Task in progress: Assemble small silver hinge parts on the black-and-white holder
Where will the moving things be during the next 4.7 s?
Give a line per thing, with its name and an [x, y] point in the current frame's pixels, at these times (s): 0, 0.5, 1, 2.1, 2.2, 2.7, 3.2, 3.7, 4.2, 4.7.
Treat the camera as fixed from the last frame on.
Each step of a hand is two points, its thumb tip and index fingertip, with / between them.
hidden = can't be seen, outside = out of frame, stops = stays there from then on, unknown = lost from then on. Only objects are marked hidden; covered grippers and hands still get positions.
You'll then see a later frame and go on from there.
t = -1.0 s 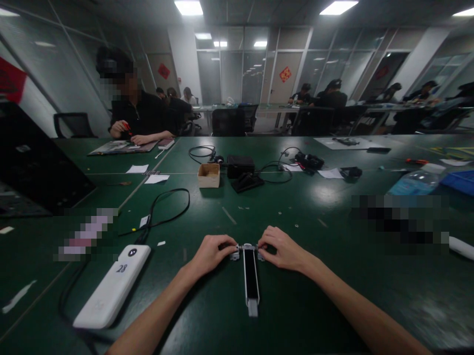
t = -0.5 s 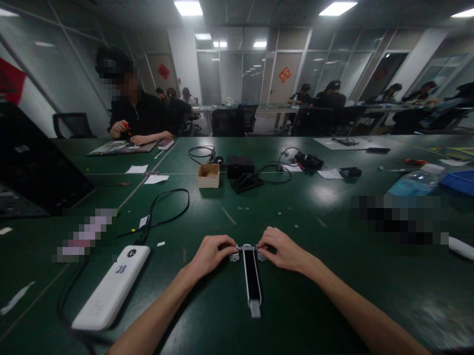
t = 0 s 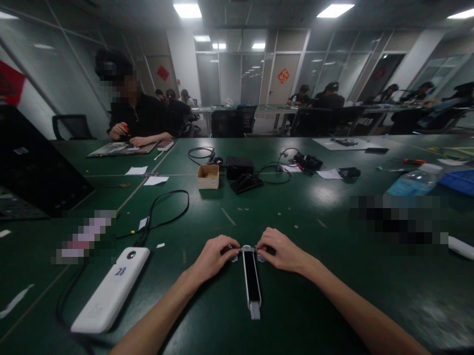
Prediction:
right hand: [260, 252]/[258, 252] [266, 238]/[264, 235] [280, 220]/[277, 220] [260, 252]/[258, 250] [260, 252]/[258, 250] [260, 249]/[258, 248] [260, 246]/[259, 250] [261, 243]/[258, 248] [262, 241]/[260, 251] [297, 227]/[297, 229]

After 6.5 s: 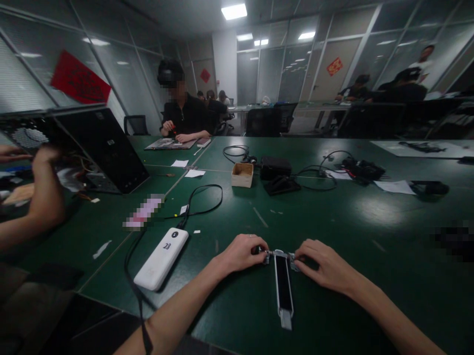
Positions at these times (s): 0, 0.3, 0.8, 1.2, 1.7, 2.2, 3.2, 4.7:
left hand: [265, 255]/[269, 253] [266, 255]/[269, 252] [264, 256]/[268, 253] [264, 255]/[268, 253] [266, 253]/[267, 253] [267, 252]/[267, 249] [267, 252]/[269, 246] [258, 240]/[266, 237]
right hand: [297, 261]/[295, 261] [296, 260]/[294, 260] [295, 260]/[292, 259] [295, 260]/[292, 258] [295, 259]/[293, 258] [295, 258]/[293, 257] [295, 259]/[293, 258] [279, 267]/[281, 263]

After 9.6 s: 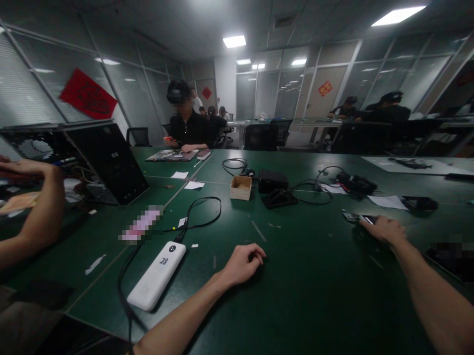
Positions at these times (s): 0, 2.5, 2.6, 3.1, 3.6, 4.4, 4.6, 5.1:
black-and-white holder: [370, 221] [382, 221] [383, 223] [384, 227] [351, 249] [275, 301] [270, 303] [268, 301]
silver hinge bracket: hidden [373, 232] [373, 232] [374, 231] [373, 227] [370, 219] [370, 219] [364, 220]
left hand: [255, 260]/[266, 258] [257, 257]/[265, 258] [257, 256]/[266, 258] [256, 256]/[265, 258] [256, 257]/[265, 258] [270, 266]/[272, 261] [271, 271]/[274, 268] [274, 278]/[275, 273]
right hand: [359, 216]/[377, 219] [377, 221]/[382, 219] [378, 224]/[383, 218] [385, 234]/[380, 221] unknown

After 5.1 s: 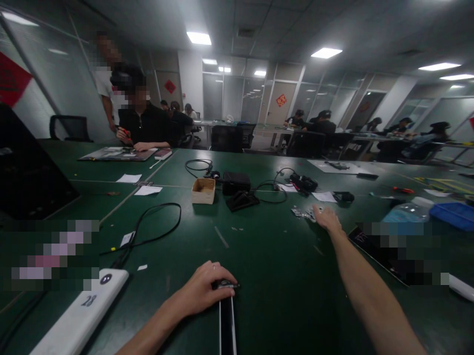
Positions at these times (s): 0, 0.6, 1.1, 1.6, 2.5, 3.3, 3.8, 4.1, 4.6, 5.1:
black-and-white holder: [227, 321] [229, 327] [228, 329] [229, 331] [229, 330] [229, 330] [229, 331] [229, 331] stops
silver hinge bracket: [299, 213] [290, 215] [270, 247] [270, 252] stops
silver hinge bracket: [311, 216] [297, 231] [279, 252] [282, 255] stops
left hand: [234, 292]/[236, 285] [235, 292]/[236, 285] [233, 288]/[236, 284] [232, 290]/[235, 285] [216, 283]/[230, 276] [217, 287]/[231, 282] [217, 290]/[231, 284] [221, 293]/[234, 284] [229, 296]/[233, 286] [229, 294]/[230, 288]
right hand: [313, 206]/[323, 207] [286, 218]/[285, 211] [265, 245]/[266, 228] [269, 216]/[272, 212] [307, 230]/[304, 224] [305, 230]/[304, 226] [298, 240]/[295, 239] [296, 241]/[296, 244] [264, 263]/[262, 262] [240, 285]/[235, 286]

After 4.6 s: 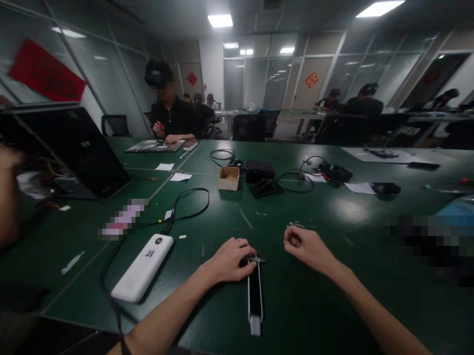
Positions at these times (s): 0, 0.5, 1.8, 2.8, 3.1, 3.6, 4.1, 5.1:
left hand: [255, 264]/[258, 258] [255, 263]/[255, 259] [254, 261]/[255, 258] [255, 255]/[256, 253] [255, 256]/[256, 253] [255, 257]/[256, 253] [259, 257]/[258, 250] [243, 249]/[246, 248]
right hand: [287, 241]/[286, 241] [265, 257]/[260, 258] [262, 263]/[257, 258] [306, 239]/[303, 237] [305, 238]/[302, 237] [304, 237]/[304, 238] [265, 254]/[262, 256] [267, 257]/[264, 257]

